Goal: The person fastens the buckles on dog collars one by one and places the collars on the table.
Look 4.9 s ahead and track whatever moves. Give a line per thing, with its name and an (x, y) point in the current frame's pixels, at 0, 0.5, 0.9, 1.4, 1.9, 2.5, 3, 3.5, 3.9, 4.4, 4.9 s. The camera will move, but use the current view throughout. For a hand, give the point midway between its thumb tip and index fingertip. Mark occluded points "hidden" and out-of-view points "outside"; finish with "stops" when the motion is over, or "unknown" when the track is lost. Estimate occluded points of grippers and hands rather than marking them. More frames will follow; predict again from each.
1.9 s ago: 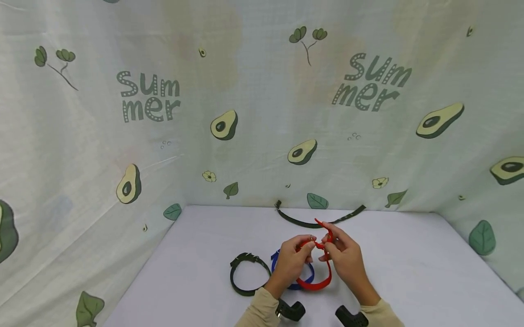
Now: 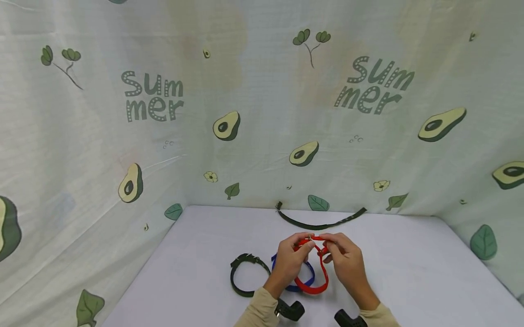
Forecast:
left hand: (317, 243) (317, 243) (317, 243) (317, 244) (316, 244) (317, 242) (316, 241) (308, 238) (306, 235) (302, 233) (300, 232)
right hand: (327, 242) (325, 244) (324, 241) (326, 246) (323, 245) (318, 247) (319, 247) (320, 244) stops

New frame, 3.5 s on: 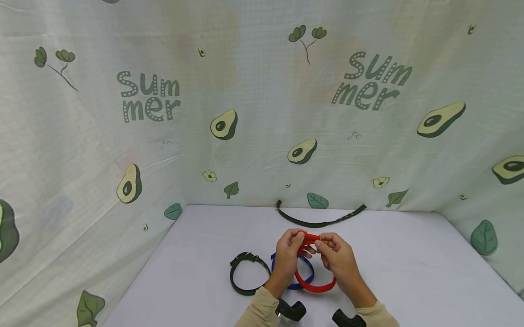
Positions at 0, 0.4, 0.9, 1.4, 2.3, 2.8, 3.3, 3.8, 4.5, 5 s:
left hand: (307, 236) (304, 234) (300, 231) (299, 230) (298, 231) (306, 233) (319, 244) stops

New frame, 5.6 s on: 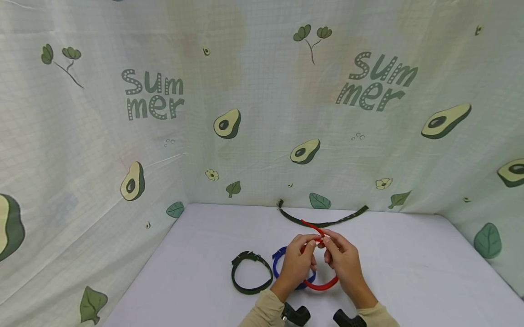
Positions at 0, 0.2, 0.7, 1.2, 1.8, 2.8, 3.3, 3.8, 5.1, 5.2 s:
right hand: (326, 236) (325, 238) (325, 241) (325, 243) (325, 242) (334, 242) (335, 242) (335, 242) (331, 231) (332, 231)

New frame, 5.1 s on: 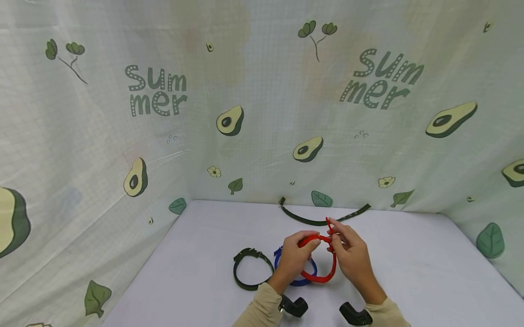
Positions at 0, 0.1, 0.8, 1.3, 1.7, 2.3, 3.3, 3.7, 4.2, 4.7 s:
right hand: (334, 230) (334, 230) (334, 236) (334, 239) (331, 240) stops

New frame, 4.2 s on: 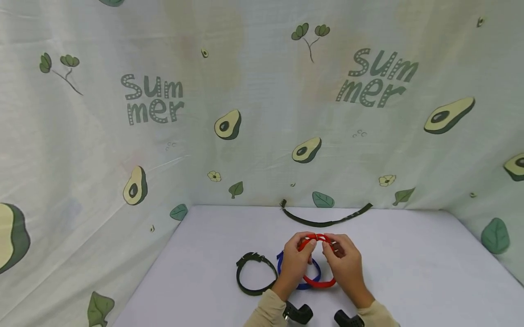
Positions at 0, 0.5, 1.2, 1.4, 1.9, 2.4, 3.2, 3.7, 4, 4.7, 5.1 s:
red dog collar: (318, 261) (323, 262) (329, 264) (329, 264) (338, 266) (344, 264) (347, 264) (350, 268) stops
left hand: (319, 241) (322, 241) (324, 244) (326, 244) (329, 248) (332, 249) (332, 256) (334, 262) (329, 262) (325, 258) (322, 256)
right hand: (327, 242) (330, 242) (333, 243) (335, 244) (340, 244) (346, 244) (360, 255) stops

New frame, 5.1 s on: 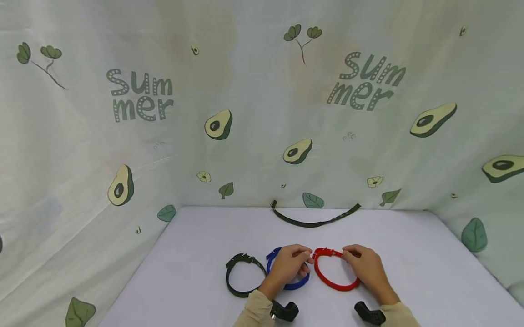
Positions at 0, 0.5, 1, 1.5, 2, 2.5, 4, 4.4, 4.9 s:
dark green dog collar: (313, 225) (313, 225) (313, 225) (313, 225) (312, 225) (312, 225) (313, 229) (312, 235) (318, 262)
left hand: (312, 257) (302, 238) (290, 230) (285, 224) (283, 218) (288, 216) (289, 220) stops
right hand: (347, 255) (353, 240) (349, 229) (347, 224) (344, 223) (340, 225) (342, 220) (342, 220) (351, 224)

